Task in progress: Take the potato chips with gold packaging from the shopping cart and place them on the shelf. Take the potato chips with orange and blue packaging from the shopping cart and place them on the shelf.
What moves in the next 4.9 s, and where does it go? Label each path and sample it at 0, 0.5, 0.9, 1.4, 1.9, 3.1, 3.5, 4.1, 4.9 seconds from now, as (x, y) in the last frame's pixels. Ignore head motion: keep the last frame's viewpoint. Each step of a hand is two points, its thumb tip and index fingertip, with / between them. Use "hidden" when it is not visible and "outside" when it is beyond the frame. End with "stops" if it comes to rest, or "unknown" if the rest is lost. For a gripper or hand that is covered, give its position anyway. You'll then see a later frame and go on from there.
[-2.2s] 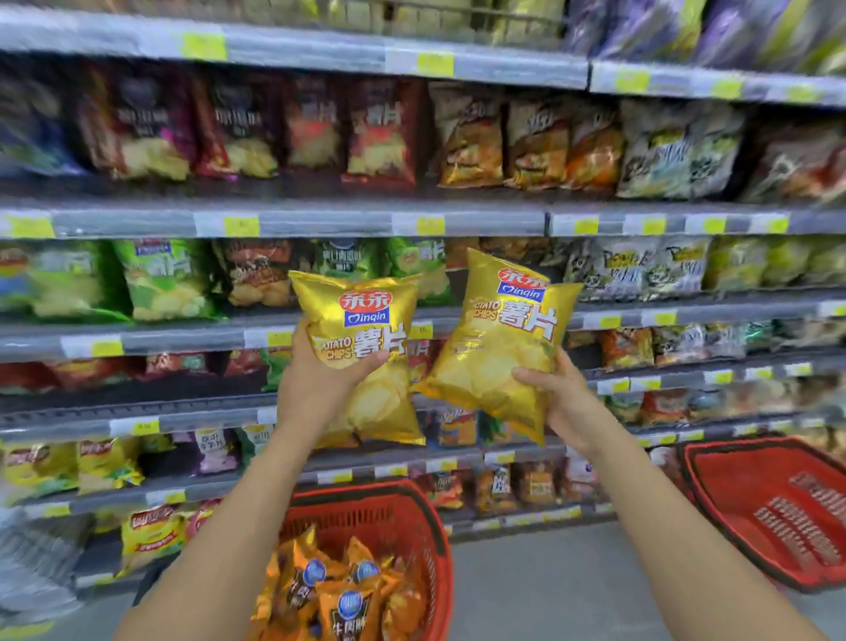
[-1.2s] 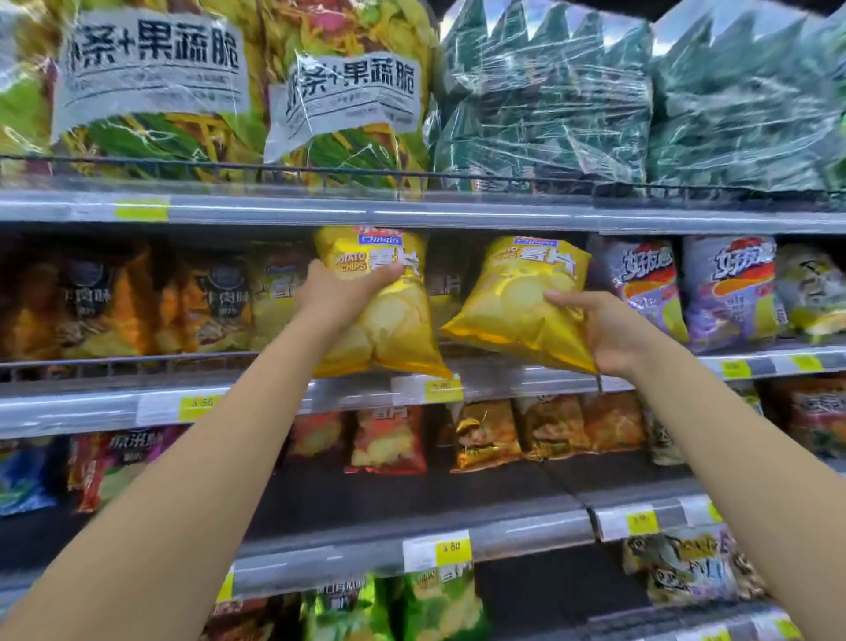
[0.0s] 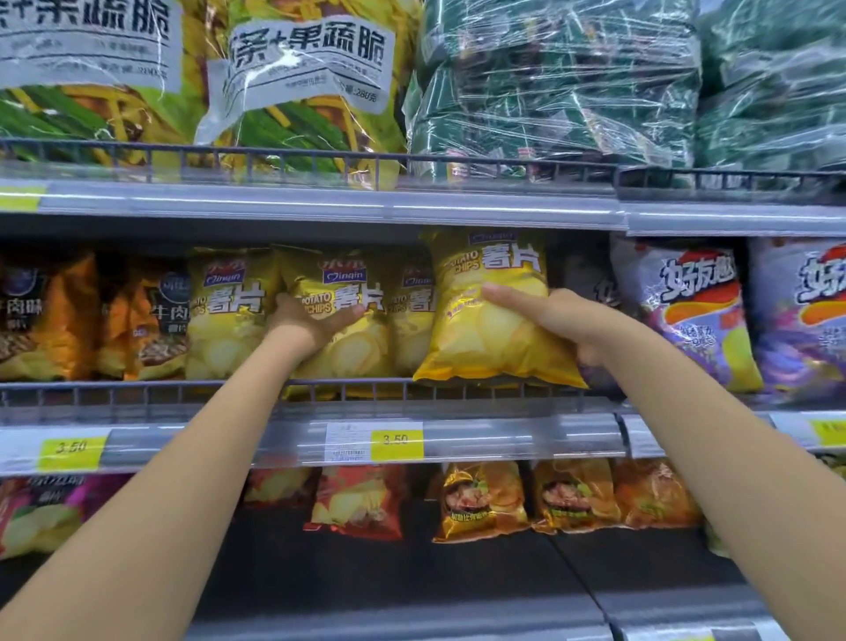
gold Qinqin potato chip bag: (338, 320) (340, 319) (322, 311) stops
gold Qinqin potato chip bag: (496, 311) (505, 318) (513, 318) (493, 328) (498, 320) hidden hidden hidden hidden
left hand: (366, 304)/(286, 297) (376, 316)/(301, 265) (432, 361)/(434, 264) (436, 356)/(435, 281) (441, 358)/(438, 279) outside unknown
right hand: (483, 288)/(505, 305) (489, 297)/(521, 309) (510, 322)/(540, 309) (464, 327)/(535, 264) (468, 329)/(541, 263) outside unknown

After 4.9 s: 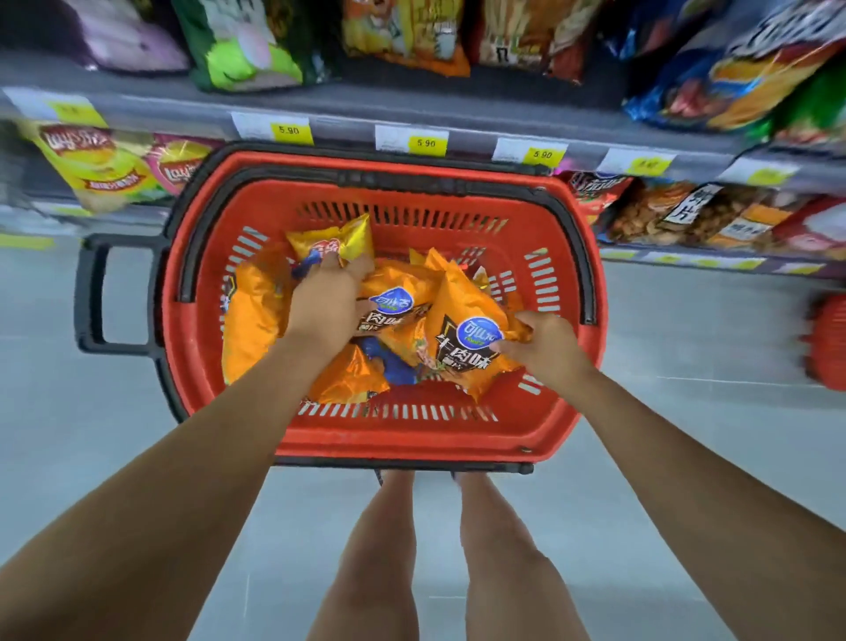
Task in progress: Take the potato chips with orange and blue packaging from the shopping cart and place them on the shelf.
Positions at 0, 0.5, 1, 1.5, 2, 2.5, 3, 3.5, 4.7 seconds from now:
orange Copico chip bag: (390, 311) (451, 199) hidden hidden hidden hidden hidden hidden hidden
orange Copico chip bag: (465, 337) outside hidden hidden hidden hidden hidden hidden hidden
left hand: (370, 301)/(365, 262) (444, 179)/outside unknown
right hand: (491, 347)/(506, 340) outside unknown

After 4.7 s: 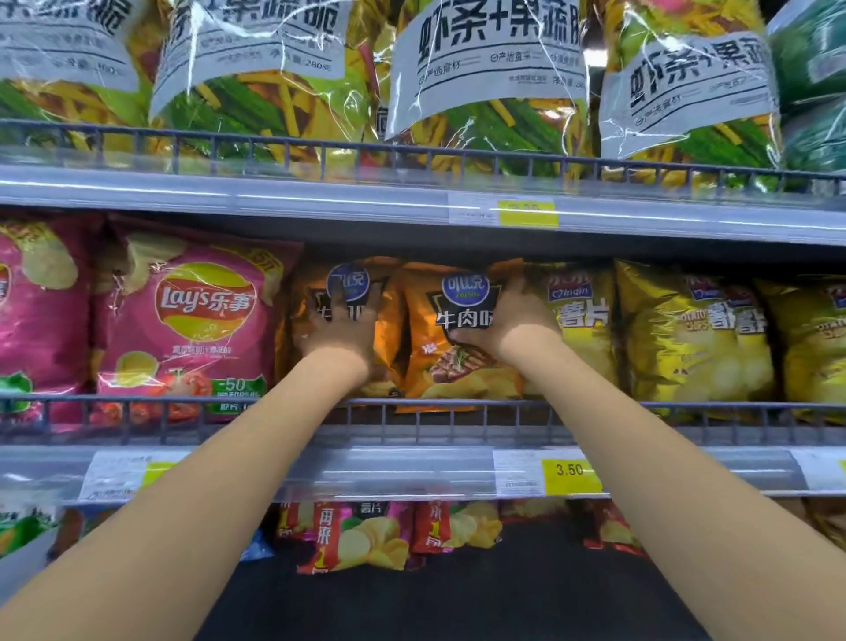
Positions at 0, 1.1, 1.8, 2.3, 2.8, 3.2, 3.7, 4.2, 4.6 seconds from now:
orange Copico chip bag: (346, 324) (369, 362) stops
left hand: (391, 370)/(374, 282) outside/(496, 580) unknown
right hand: (445, 334)/(505, 289) outside/(643, 615) unknown

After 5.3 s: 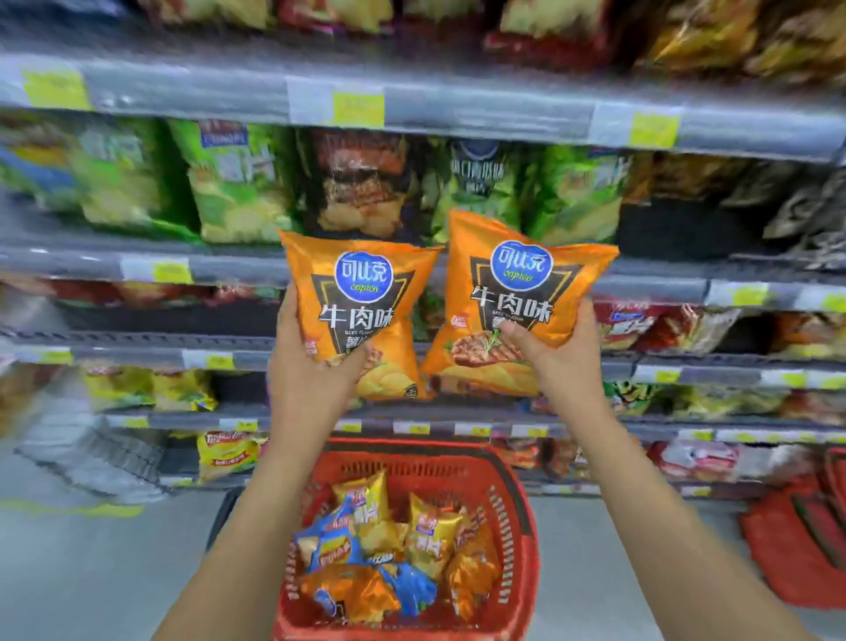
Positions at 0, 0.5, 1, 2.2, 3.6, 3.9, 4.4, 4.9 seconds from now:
orange Copico chip bag: (360, 317) outside outside outside hidden hidden hidden hidden
orange Copico chip bag: (509, 307) outside outside outside hidden hidden hidden hidden
orange Copico chip bag: (350, 592) (350, 592) (350, 592) (350, 592) (350, 592) (350, 592) (363, 562) (391, 537)
left hand: (371, 346)/(304, 284) outside outside unknown
right hand: (502, 326)/(542, 289) outside unknown

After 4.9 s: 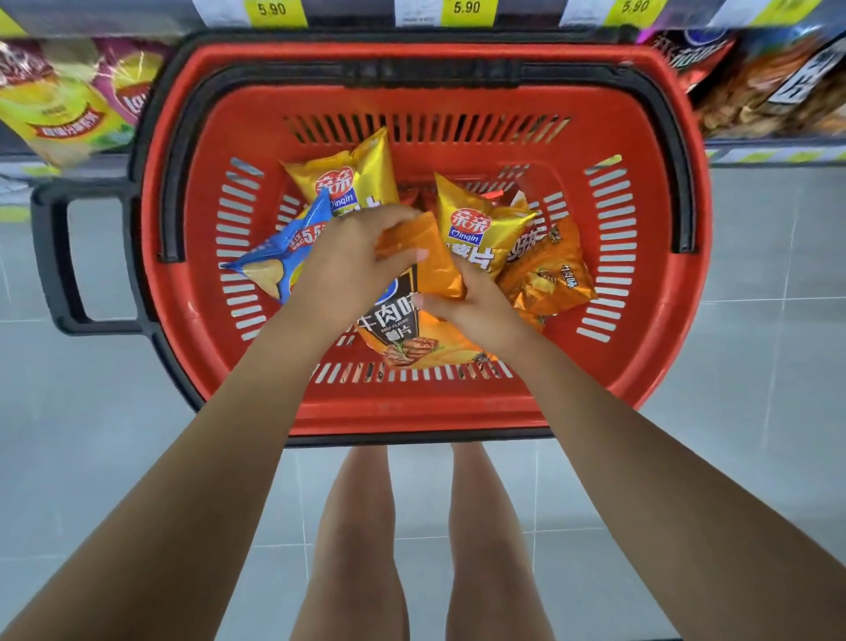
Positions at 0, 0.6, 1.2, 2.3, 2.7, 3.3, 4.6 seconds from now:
orange Copico chip bag: (416, 297) (494, 280) (439, 269) (319, 243) (322, 263) hidden hidden
orange Copico chip bag: (549, 275) (549, 275) (530, 290) (434, 243) (431, 260) hidden hidden
left hand: (425, 253)/(418, 219) (465, 309)/(423, 251) (425, 292)/(390, 258) (331, 271)/(296, 251) (330, 284)/(311, 277) unknown
right hand: (412, 298)/(417, 265) (489, 270)/(485, 260) (543, 269)/(566, 252) (418, 238)/(474, 226) (412, 252)/(422, 249) unknown

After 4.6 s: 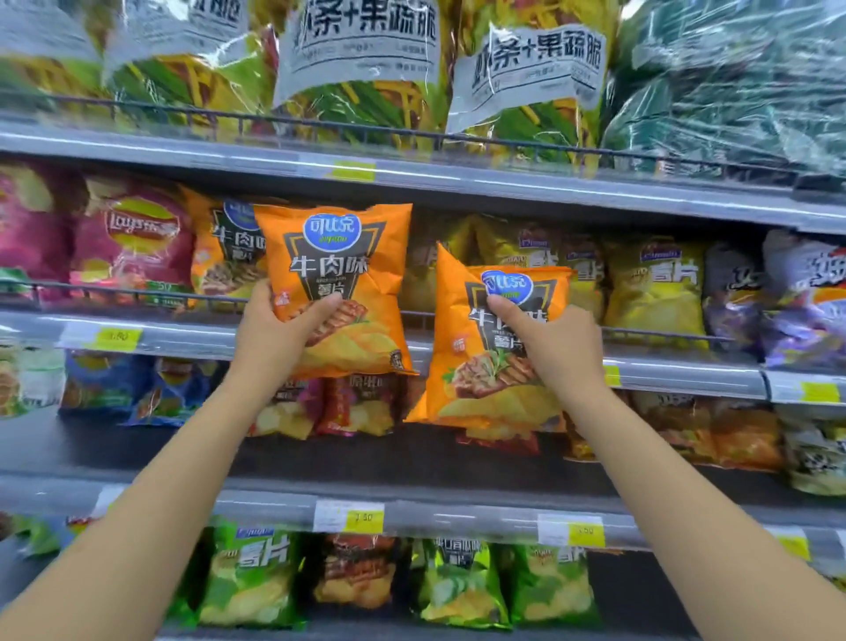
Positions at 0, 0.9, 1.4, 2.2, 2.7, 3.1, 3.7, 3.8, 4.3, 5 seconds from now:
orange Copico chip bag: (337, 291) (246, 236) (250, 240) (241, 246) (241, 245) hidden hidden hidden hidden hidden
orange Copico chip bag: (496, 346) (348, 254) (341, 246) (353, 260) (350, 258) hidden hidden hidden hidden hidden
left hand: (336, 295)/(303, 284) (253, 236)/(212, 223) (261, 250)/(214, 227) (285, 263)/(244, 199) (322, 390)/(300, 351) outside outside outside outside outside
right hand: (494, 295)/(538, 333) (366, 201)/(396, 242) (352, 208)/(386, 249) (334, 251)/(400, 238) (379, 392)/(400, 363) outside outside outside outside outside

